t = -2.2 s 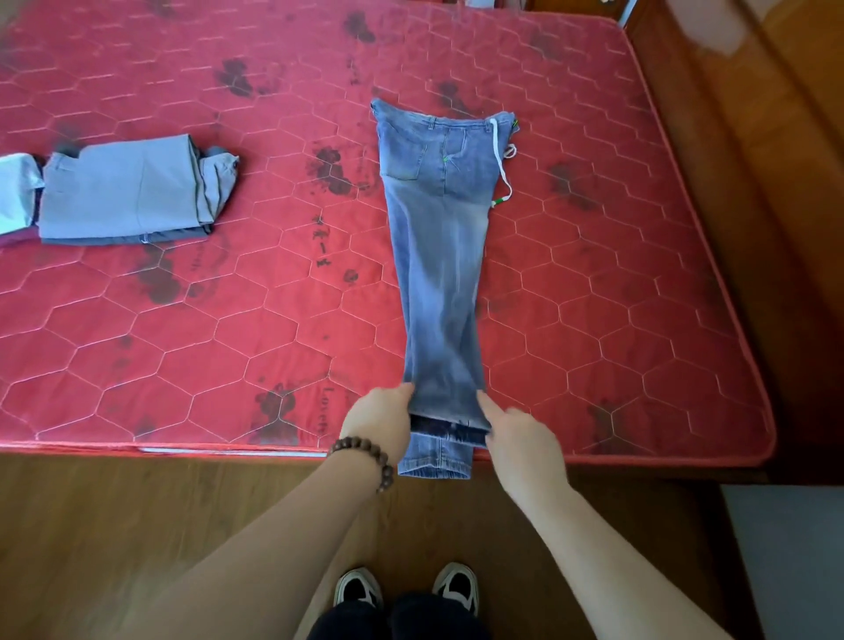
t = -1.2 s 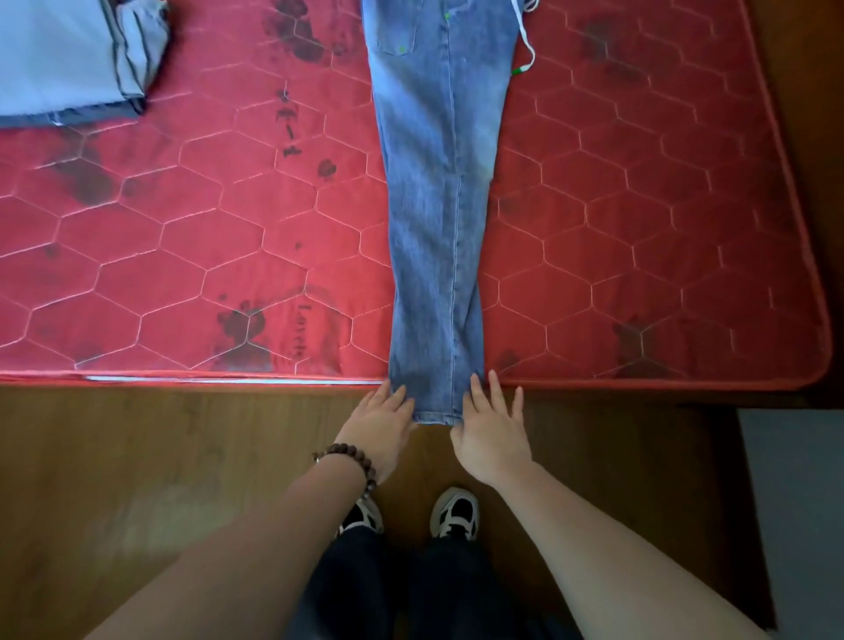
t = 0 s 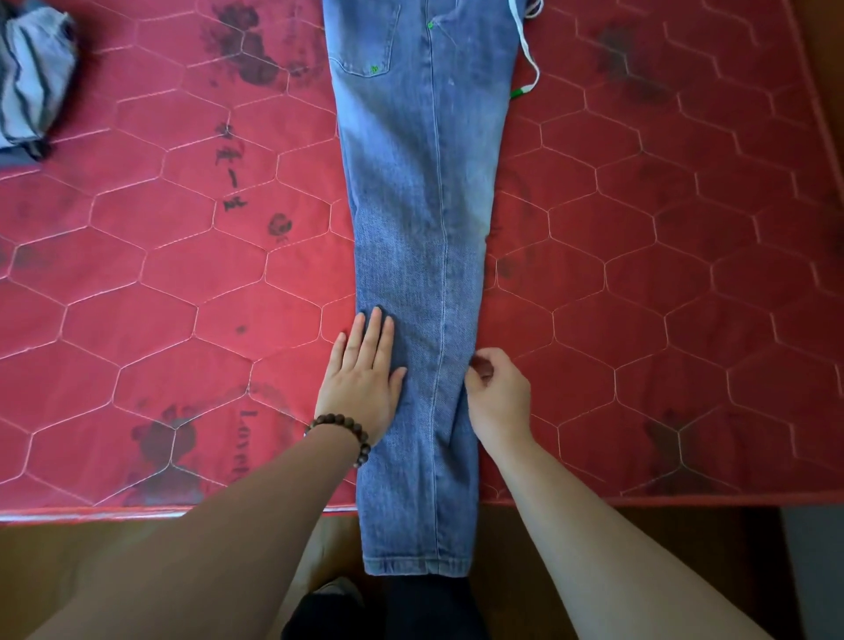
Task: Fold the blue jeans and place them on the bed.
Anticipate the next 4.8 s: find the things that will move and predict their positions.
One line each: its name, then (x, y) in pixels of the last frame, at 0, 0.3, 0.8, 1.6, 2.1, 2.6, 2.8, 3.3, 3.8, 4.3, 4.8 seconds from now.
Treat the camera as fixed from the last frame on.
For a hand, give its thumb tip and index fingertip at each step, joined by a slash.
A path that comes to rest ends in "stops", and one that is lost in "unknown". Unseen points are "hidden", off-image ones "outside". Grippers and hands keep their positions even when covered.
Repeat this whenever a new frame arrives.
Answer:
blue jeans: (419, 224) (421, 227) (424, 221) (424, 204) (414, 185) (414, 218) (413, 219) (413, 233) (400, 246) (412, 54) (419, 103)
left hand: (399, 362)/(381, 318) (400, 362)/(382, 318) (399, 345)/(383, 326) (401, 241)/(398, 204) (408, 259)/(392, 221) (360, 340)/(341, 349) (372, 373)/(356, 399) (370, 418)/(344, 447) (341, 469)/(341, 417) (357, 172)/(360, 171) (382, 215)/(384, 234)
right hand: (468, 367)/(465, 361) (473, 374)/(478, 387) (474, 345)/(479, 353) (447, 248)/(462, 208) (423, 276)/(440, 239) (480, 338)/(491, 339) (457, 367)/(471, 386) (456, 424)/(471, 457) (443, 477)/(468, 420) (484, 155)/(478, 175) (465, 196)/(474, 211)

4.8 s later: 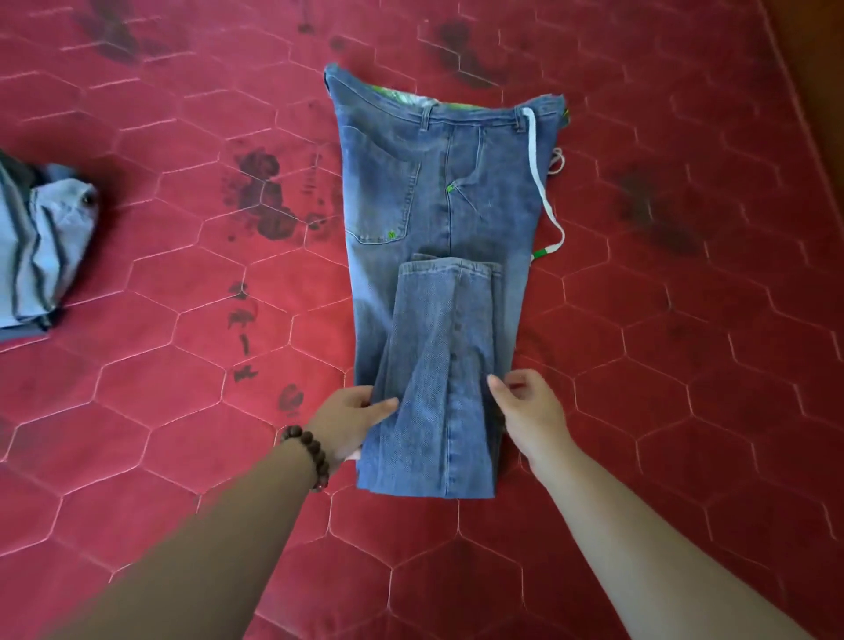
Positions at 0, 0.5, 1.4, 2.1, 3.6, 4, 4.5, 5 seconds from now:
blue jeans: (439, 277) (436, 293) (434, 308) (434, 311) (437, 226) (434, 227) (432, 236) (435, 245)
left hand: (398, 396)/(399, 410) (390, 452)/(376, 475) (420, 462)/(418, 413) (346, 428)/(401, 401) (428, 276)/(424, 239) (407, 283)/(404, 257) (398, 308)/(404, 283) (328, 304)/(394, 286)
right hand: (486, 375)/(495, 386) (477, 441)/(477, 467) (429, 455)/(433, 412) (503, 437)/(464, 398) (439, 273)/(446, 236) (462, 275)/(485, 240) (475, 310)/(483, 275) (539, 331)/(482, 287)

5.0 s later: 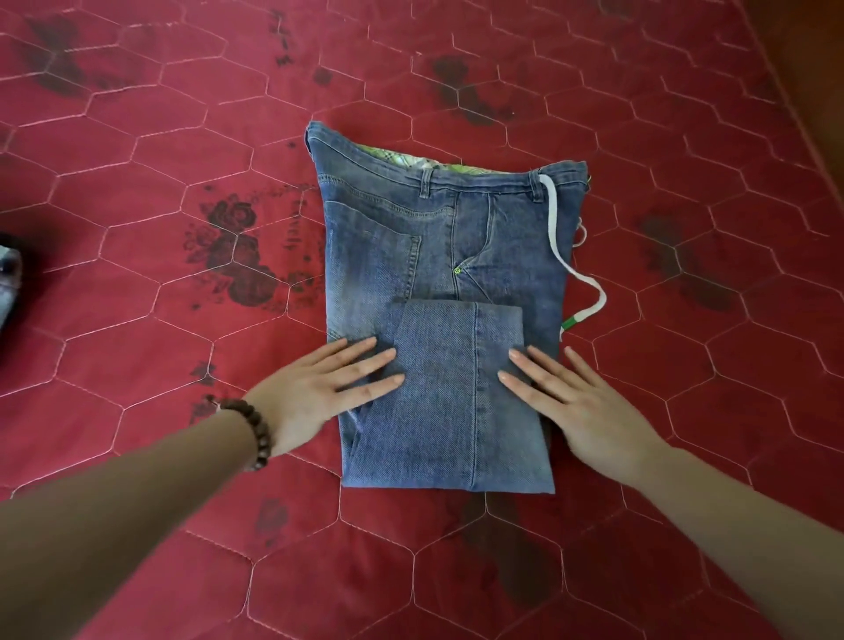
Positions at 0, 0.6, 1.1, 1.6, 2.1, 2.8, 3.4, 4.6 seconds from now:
blue jeans: (446, 310) (445, 307) (461, 362) (455, 357) (445, 351) (449, 353) (431, 408) outside
left hand: (318, 386)/(398, 363) (356, 380)/(419, 356) (373, 341)/(340, 382) (373, 303)/(356, 284) (456, 342)/(462, 294) (395, 313)/(339, 261) (354, 385)/(345, 343) outside
right hand: (571, 408)/(505, 361) (535, 383)/(482, 357) (543, 386)/(564, 426) (535, 351)/(552, 351) (463, 334)/(476, 292) (491, 347)/(522, 305) (484, 390)/(535, 334) outside

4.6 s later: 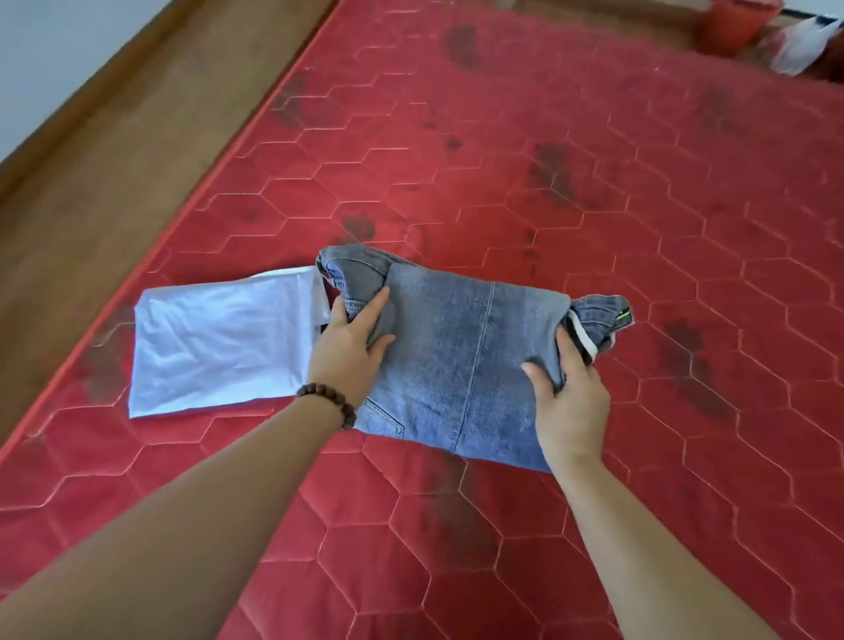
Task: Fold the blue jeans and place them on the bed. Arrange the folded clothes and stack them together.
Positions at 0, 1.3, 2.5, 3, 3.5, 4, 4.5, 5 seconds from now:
blue jeans: (462, 363) (433, 356) (346, 299) stops
folded white shirt with red garment: (224, 343) (224, 343) (242, 356) (250, 337) (452, 345) (459, 354) stops
left hand: (390, 333)/(383, 284) (400, 357)/(393, 318) (179, 350)/(174, 315) (176, 312)/(181, 272) (379, 315)/(385, 277) (454, 343)/(459, 311) (454, 348)/(460, 309) (406, 347)/(384, 299)
right hand: (528, 361)/(556, 327) (476, 357)/(484, 326) (272, 336)/(309, 295) (290, 314)/(314, 281) (500, 327)/(524, 290) (477, 340)/(488, 299) (476, 343)/(483, 307) (511, 347)/(572, 319)

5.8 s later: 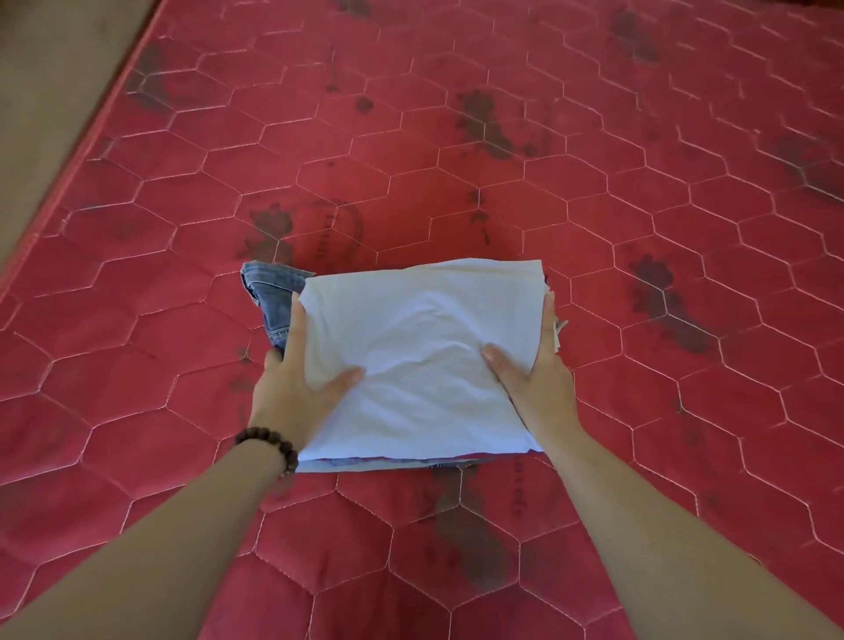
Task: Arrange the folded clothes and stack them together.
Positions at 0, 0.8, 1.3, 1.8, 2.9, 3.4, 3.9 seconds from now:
blue jeans: (272, 297) (338, 469) hidden hidden outside outside outside
folded grey trousers pile: (376, 465) outside hidden hidden outside outside outside
folded white shirt with red garment: (422, 363) (487, 599) hidden hidden outside outside outside
left hand: (363, 362)/(292, 295) (404, 573)/(390, 467) unknown
right hand: (485, 341)/(556, 288) (590, 633)/(664, 588) unknown

